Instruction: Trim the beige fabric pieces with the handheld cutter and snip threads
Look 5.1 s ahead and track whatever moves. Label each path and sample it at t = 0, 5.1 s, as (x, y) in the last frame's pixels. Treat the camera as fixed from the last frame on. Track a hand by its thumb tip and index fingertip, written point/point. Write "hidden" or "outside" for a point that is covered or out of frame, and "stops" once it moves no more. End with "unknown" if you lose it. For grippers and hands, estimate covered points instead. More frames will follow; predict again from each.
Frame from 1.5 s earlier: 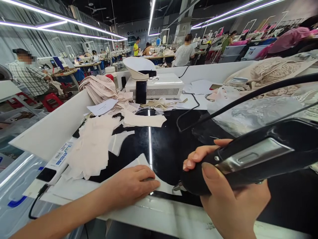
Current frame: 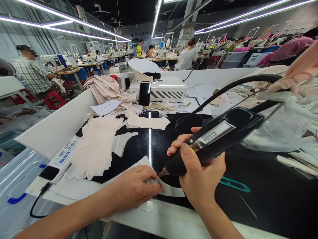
black handheld cutter: (216, 138) (287, 132)
beige fabric piece: (148, 175) (137, 214)
left hand: (158, 189)/(163, 188) (150, 190)/(150, 191)

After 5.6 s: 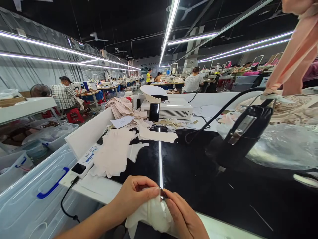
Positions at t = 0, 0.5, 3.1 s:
beige fabric piece: (150, 214) (144, 207) (159, 148)
left hand: (164, 191)/(161, 196) (156, 175)/(153, 182) (144, 130)/(143, 138)

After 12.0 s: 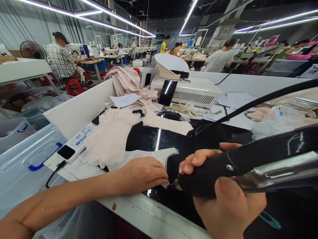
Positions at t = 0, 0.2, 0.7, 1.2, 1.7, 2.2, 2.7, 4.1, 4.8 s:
black handheld cutter: (263, 166) (266, 165) (264, 165) (264, 165) (264, 165) (271, 165) (271, 165) (271, 165) (270, 162)
left hand: (168, 182)/(165, 182) (165, 180)/(164, 180) (162, 178)/(166, 185) (161, 182)/(165, 190) stops

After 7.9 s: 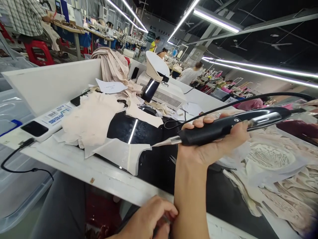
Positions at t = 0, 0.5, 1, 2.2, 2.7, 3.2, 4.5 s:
black handheld cutter: (234, 124) (236, 125) (238, 125) (233, 122) (226, 123) (213, 122) (204, 129)
beige fabric piece: (123, 154) (123, 154) (123, 154) (123, 154) (123, 154) (123, 154) (129, 159)
left hand: (162, 231)/(177, 217) outside/(173, 214) outside outside/(169, 220) outside/(174, 226) (148, 196)/(152, 195) (141, 153)/(145, 153)
right hand: (244, 117)/(223, 116) (252, 119)/(224, 115) (252, 117)/(224, 115) (255, 108)/(223, 112) (238, 112)/(217, 115) (194, 118)/(197, 121) (183, 125)/(188, 126)

